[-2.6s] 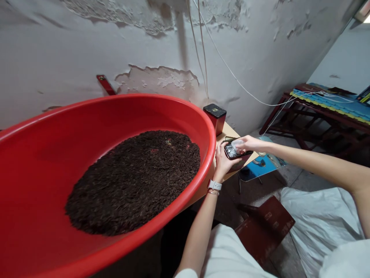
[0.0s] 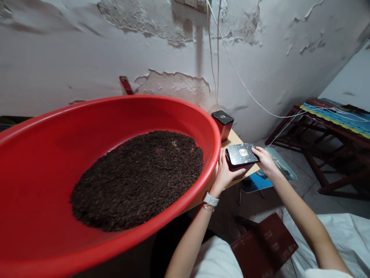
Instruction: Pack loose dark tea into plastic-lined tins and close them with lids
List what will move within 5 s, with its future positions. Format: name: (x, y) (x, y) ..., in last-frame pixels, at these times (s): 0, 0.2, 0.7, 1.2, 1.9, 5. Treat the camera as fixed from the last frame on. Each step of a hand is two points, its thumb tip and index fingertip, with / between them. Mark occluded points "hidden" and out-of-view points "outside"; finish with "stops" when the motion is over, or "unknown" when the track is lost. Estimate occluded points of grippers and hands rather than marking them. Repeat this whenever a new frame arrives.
left hand: (243, 169)/(224, 148) (238, 161)/(224, 147) (235, 153)/(226, 143) (233, 149)/(229, 150) (230, 147)/(231, 149) outside
right hand: (250, 148)/(250, 148) (249, 148)/(248, 147) (249, 149)/(247, 145) (247, 144)/(245, 148) (235, 145)/(237, 147) unknown

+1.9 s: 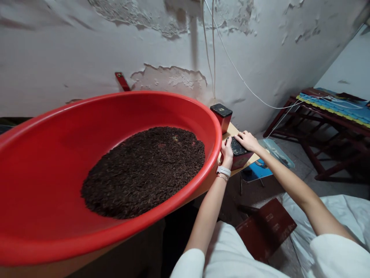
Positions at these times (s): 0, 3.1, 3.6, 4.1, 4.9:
red tea tin: (240, 158) hidden hidden hidden (237, 128)
black tin lid with gold emblem: (239, 145) hidden hidden hidden (241, 119)
left hand: (230, 137)/(231, 139) outside outside unknown

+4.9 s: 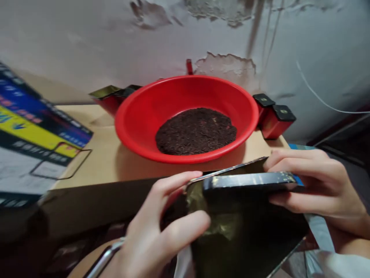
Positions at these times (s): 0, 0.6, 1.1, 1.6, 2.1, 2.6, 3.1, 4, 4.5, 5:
red tea tin with gold interior: (223, 212) (275, 143) (265, 142) (265, 142) (264, 142) (274, 137) (281, 136) stops
black tin lid with gold underside: (251, 220) (344, 128) (286, 149) stops
clear plastic liner bag: hidden (271, 139) (271, 139) (267, 135) (268, 133) (278, 121) (286, 114) (292, 121) (288, 128) (281, 131)
left hand: (225, 244)/(235, 214) (274, 158)/(268, 144) (265, 156)/(256, 136) unknown
right hand: (268, 195)/(273, 194) (356, 137)/(359, 146) (275, 156)/(272, 157) (270, 139)/(268, 140) (274, 135)/(273, 136) (283, 123)/(283, 127) (293, 127)/(290, 116) (299, 135)/(292, 128) (298, 129)/(293, 132) (289, 139)/(277, 134)

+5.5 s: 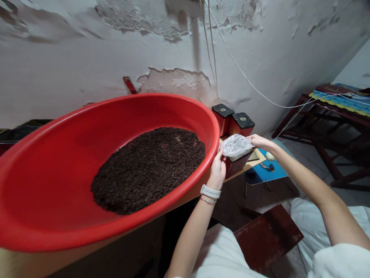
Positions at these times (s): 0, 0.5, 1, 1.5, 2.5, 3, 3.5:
clear plastic liner bag: (237, 146) (236, 147) (243, 146) (245, 143) (238, 148) stops
left hand: (224, 148)/(223, 143) (220, 146)/(222, 146) (234, 153)/(235, 150) (232, 151)/(233, 150) (224, 155)/(224, 146) (220, 150)/(222, 145) (220, 157)/(223, 160)
right hand: (248, 145)/(243, 145) (245, 144)/(244, 146) (251, 138)/(248, 131) (259, 131)/(253, 127) (246, 142)/(246, 142) (245, 141)/(245, 142) (251, 141)/(247, 140)

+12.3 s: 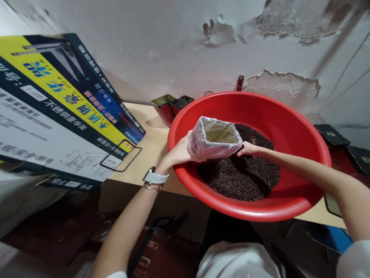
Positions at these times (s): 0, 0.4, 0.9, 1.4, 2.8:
red tea tin with gold interior: (213, 142) (216, 142) (214, 143) (214, 142) (208, 135)
clear plastic liner bag: (216, 137) (219, 137) (215, 138) (216, 137) (211, 128)
handful of loose dark tea: hidden (243, 116) (217, 131) hidden hidden
left hand: (204, 160)/(201, 133) (208, 159)/(206, 134) (208, 159)/(205, 133) (207, 158)/(203, 133) (207, 152)/(200, 132)
right hand: (237, 156)/(232, 149) (235, 127)/(235, 121) (214, 142)/(208, 137) (212, 134)/(214, 135) (224, 171)/(222, 156)

